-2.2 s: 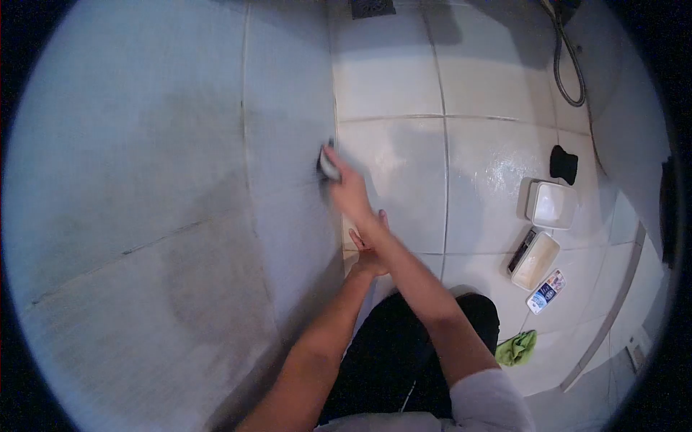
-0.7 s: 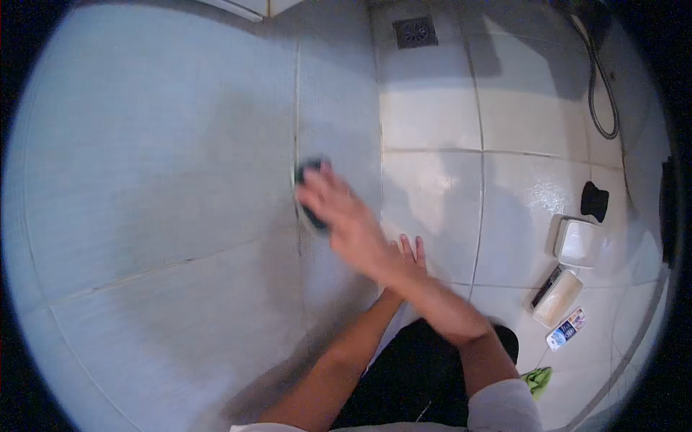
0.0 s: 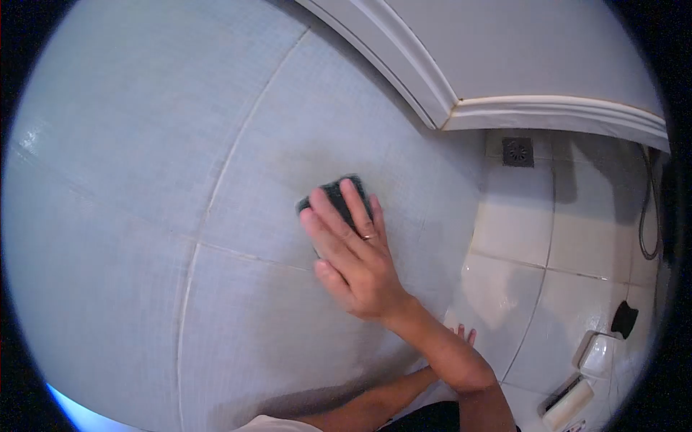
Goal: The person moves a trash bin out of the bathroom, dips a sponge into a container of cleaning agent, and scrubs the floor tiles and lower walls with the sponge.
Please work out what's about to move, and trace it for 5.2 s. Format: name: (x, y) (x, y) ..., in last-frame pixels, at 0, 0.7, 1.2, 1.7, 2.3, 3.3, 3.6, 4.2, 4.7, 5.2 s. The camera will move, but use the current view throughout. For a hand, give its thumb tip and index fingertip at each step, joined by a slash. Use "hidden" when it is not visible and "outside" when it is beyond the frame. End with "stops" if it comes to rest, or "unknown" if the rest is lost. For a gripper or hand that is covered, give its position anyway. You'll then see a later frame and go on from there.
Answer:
dark green scouring sponge: (336, 210) (434, 175) (456, 146) (465, 136) (467, 173) (466, 231) (468, 163) (442, 294) (447, 296) (416, 283)
left hand: (475, 352)/(471, 331) (475, 357)/(469, 331) (474, 374)/(475, 344) (473, 369)/(475, 341) (467, 375)/(468, 335) (473, 373)/(468, 334) (468, 375)/(467, 334) (474, 374)/(468, 331) stops
right hand: (341, 244)/(337, 196) (419, 186)/(430, 160) (444, 165)/(448, 148) (456, 142)/(458, 127) (466, 180)/(469, 167) (467, 224)/(472, 211) (461, 175)/(466, 161) (434, 311)/(433, 292) (435, 303)/(441, 285) (406, 298)/(421, 277)

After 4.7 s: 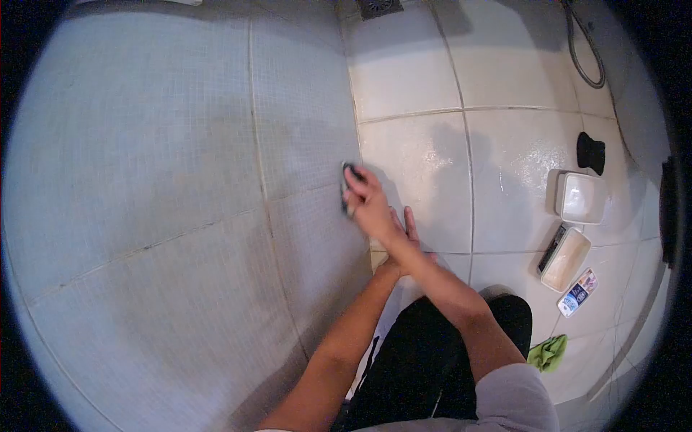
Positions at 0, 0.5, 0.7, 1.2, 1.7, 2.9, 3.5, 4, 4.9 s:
dark green scouring sponge: (350, 186) (284, 192) (345, 200) (356, 197) (334, 150) (358, 195) (372, 176) (445, 200) (379, 111)
left hand: (438, 253)/(404, 209) (439, 257)/(404, 209) (438, 258)/(403, 210) (436, 252)/(405, 210) (436, 258)/(404, 210) (433, 247)/(409, 215) (395, 276)/(384, 256) (398, 203)/(378, 184) (403, 199)/(378, 182)
right hand: (340, 200)/(335, 176) (283, 216)/(286, 182) (334, 205)/(346, 183) (346, 180)/(351, 173) (322, 164)/(324, 141) (357, 204)/(361, 179) (379, 193)/(367, 178) (453, 203)/(438, 191) (382, 128)/(372, 116)

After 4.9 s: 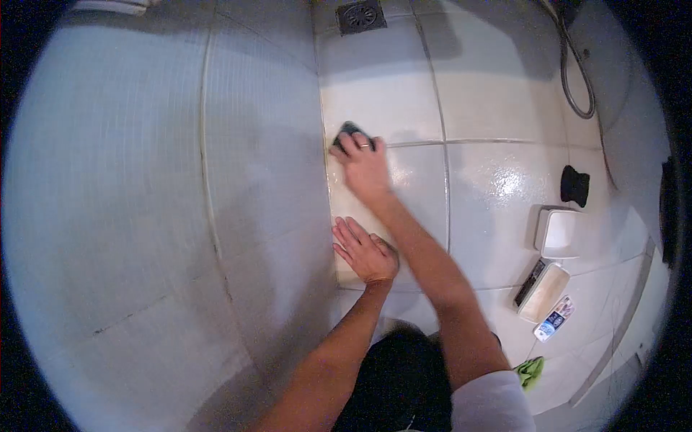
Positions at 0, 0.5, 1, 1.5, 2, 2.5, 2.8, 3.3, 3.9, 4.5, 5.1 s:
dark green scouring sponge: (351, 140) (395, 89) (354, 89) (337, 72) (333, 41) (335, 40) (358, 34) hidden hidden (506, 31) (533, 59)
right hand: (354, 160)/(344, 146) (395, 109)/(393, 91) (357, 111)/(352, 92) (344, 86)/(336, 65) (325, 58)/(323, 43) (328, 52)/(322, 39) (356, 42)/(351, 28) (409, 14)/outside (398, 17)/(395, 1) (486, 20)/(488, 4) outside

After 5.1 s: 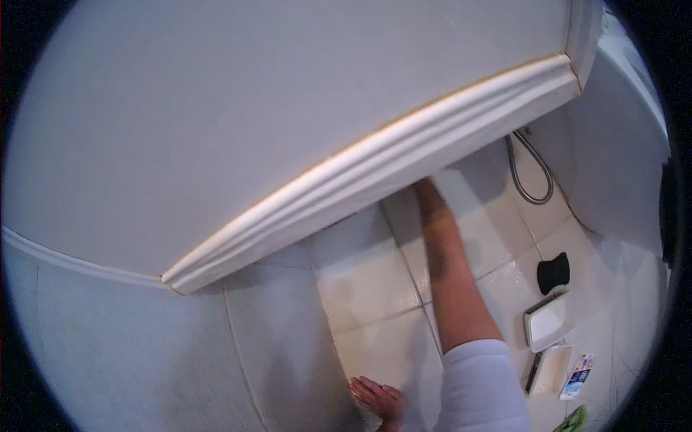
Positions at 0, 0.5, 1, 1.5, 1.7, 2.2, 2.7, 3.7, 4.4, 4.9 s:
dark green scouring sponge: (487, 181) (510, 194) (476, 195) (440, 159) (495, 135) (489, 139) (497, 157) (512, 197) (570, 226) (607, 324)
left hand: (385, 386)/(360, 378) (385, 386)/(362, 379) (386, 385)/(361, 379) (386, 387)/(361, 380) (385, 385)/(360, 377) (390, 386)/(366, 378) (386, 387)/(365, 378) (385, 386)/(363, 378) (460, 384)/(402, 376) (453, 396)/(402, 377)
right hand: (394, 149)/(394, 136) (503, 200)/(512, 189) (477, 200)/(478, 182) (444, 167)/(445, 152) (479, 143)/(486, 130) (481, 150)/(485, 134) (486, 149)/(485, 132) (496, 209)/(506, 189) (559, 240)/(564, 216) (612, 326)/(605, 314)

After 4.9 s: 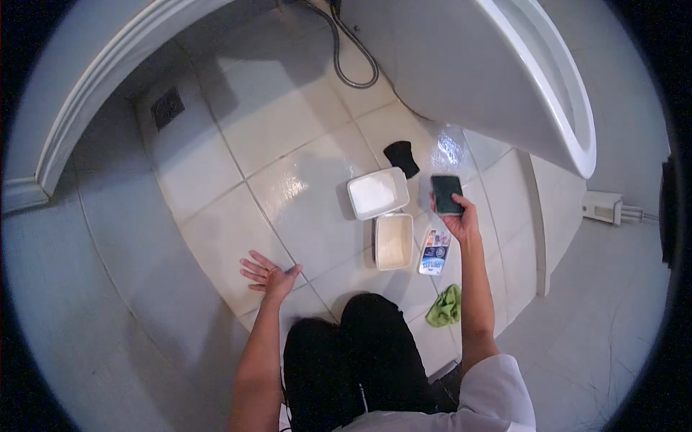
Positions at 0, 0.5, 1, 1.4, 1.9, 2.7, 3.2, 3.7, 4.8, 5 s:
dark green scouring sponge: (447, 194) (451, 227) (451, 223) (421, 245) (395, 259) (391, 99) (331, 117) (374, 99) (376, 111) (335, 125)
left hand: (302, 269)/(248, 256) (308, 283)/(257, 261) (309, 282)/(258, 260) unknown
right hand: (452, 195)/(442, 185) (454, 233)/(456, 225) (452, 238)/(456, 216) (425, 253)/(429, 233) (404, 270)/(395, 258) (394, 116)/(389, 96) (338, 126)/(335, 109) (364, 100)/(367, 91) (376, 127)/(370, 109) (332, 139)/(333, 119)

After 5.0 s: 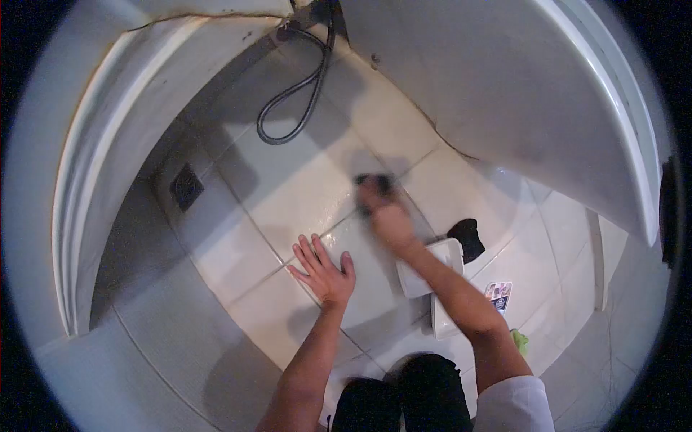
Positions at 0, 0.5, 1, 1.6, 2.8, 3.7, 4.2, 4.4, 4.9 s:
dark green scouring sponge: (373, 190) (378, 184) (319, 153) (264, 228) (351, 227) (371, 177) (295, 113) (382, 152) (212, 185)
left hand: (345, 253)/(312, 234) (394, 195)/(389, 168) (336, 170)/(336, 147) (281, 237)/(270, 214) (368, 244)/(363, 220) (390, 191)/(384, 169) (319, 115)/(309, 100) (393, 165)/(391, 149) (227, 187)/(214, 176)
right hand: (372, 208)/(370, 182) (492, 220)/(503, 199) (494, 219)/(505, 197) unknown

